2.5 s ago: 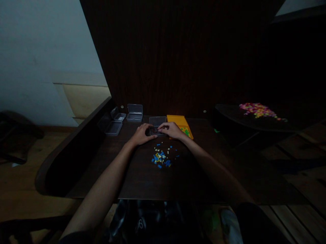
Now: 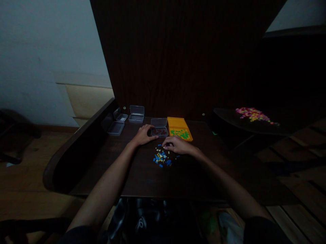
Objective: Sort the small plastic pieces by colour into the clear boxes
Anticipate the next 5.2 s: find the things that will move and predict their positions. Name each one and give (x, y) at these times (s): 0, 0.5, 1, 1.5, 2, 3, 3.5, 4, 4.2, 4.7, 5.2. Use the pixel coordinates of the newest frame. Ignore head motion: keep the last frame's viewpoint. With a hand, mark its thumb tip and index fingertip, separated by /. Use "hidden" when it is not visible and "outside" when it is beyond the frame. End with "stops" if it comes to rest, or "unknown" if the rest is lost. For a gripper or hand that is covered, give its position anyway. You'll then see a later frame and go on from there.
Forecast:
small dark red plastic piece: hidden (167, 153) (165, 149) (162, 130) (160, 132) (158, 133) hidden hidden hidden hidden hidden
right hand: (165, 149)/(162, 149) (169, 155)/(167, 154) (166, 149)/(165, 151) (162, 129)/(162, 131) (161, 133)/(160, 134) (159, 133)/(159, 133) (161, 130)/(159, 131) (161, 133)/(159, 134) (159, 134)/(159, 133) (161, 133)/(158, 134) (161, 132)/(157, 133)

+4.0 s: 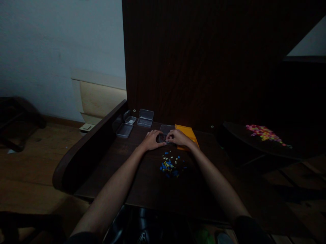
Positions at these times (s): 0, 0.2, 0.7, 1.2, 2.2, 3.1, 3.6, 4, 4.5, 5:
small dark red plastic piece: hidden hidden hidden hidden (184, 161) (167, 140) hidden hidden hidden hidden
right hand: (168, 140)/(166, 141) (166, 141)/(166, 140) (168, 140)/(165, 140) (168, 139)/(164, 140) (186, 163)/(183, 162) (170, 141)/(167, 142) (169, 139)/(164, 139) (179, 150)/(173, 150) (182, 179)/(182, 180) (186, 180)/(186, 179)

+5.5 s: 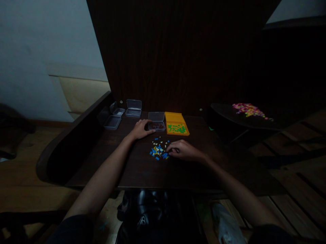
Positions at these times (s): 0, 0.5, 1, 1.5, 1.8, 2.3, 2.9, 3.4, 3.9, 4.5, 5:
small dark red plastic piece: (167, 152) (170, 151) (159, 127) (158, 127) hidden hidden hidden hidden hidden hidden hidden
right hand: (170, 154)/(167, 154) (171, 153)/(171, 153) (160, 129)/(160, 128) (159, 127)/(159, 126) (166, 126)/(164, 126) (162, 126)/(159, 126) (158, 128)/(156, 126) (160, 127)/(158, 126) stops

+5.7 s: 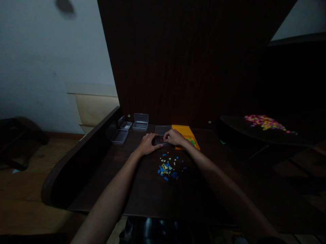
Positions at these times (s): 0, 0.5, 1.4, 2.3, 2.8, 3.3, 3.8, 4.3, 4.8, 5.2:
small dark red plastic piece: hidden hidden hidden hidden hidden (179, 165) (164, 142) (164, 141) hidden hidden
right hand: (166, 141)/(164, 140) (166, 140)/(165, 140) (167, 141)/(165, 141) (186, 191)/(185, 188) (185, 179)/(185, 177) (180, 166)/(180, 166) (165, 142)/(164, 143) (165, 141)/(163, 143) (178, 145)/(177, 148) (189, 154)/(187, 154)

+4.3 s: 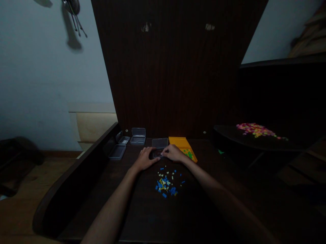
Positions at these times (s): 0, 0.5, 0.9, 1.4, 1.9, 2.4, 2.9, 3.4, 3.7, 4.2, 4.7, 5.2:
small dark red plastic piece: hidden hidden hidden (182, 174) (174, 159) (161, 151) (162, 151) hidden hidden hidden hidden hidden
small dark red plastic piece: hidden hidden hidden hidden hidden hidden hidden hidden hidden (179, 181) (163, 153) (163, 152)
right hand: (162, 154)/(161, 156) (176, 158)/(174, 161) (186, 166)/(185, 167) (181, 175)/(182, 176) (175, 159)/(174, 159) (164, 153)/(162, 154) (164, 153)/(161, 153) (182, 187)/(180, 182) (183, 185)/(181, 185) (180, 181)/(179, 182) (164, 153)/(162, 154) (164, 153)/(162, 153)

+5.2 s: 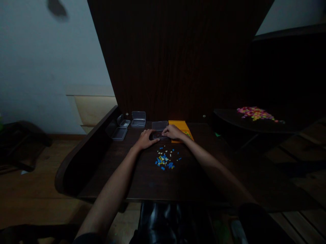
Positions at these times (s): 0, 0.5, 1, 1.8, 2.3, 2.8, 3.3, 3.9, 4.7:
small dark red plastic piece: hidden hidden hidden hidden hidden (172, 158) (169, 142) (160, 134) (158, 133)
right hand: (164, 135)/(161, 135) (174, 147)/(173, 147) (175, 163)/(174, 161) (175, 165)/(172, 161) (173, 161)/(171, 161) (173, 160)/(173, 158) (170, 143)/(170, 143) (162, 134)/(160, 134) (160, 134)/(158, 135)

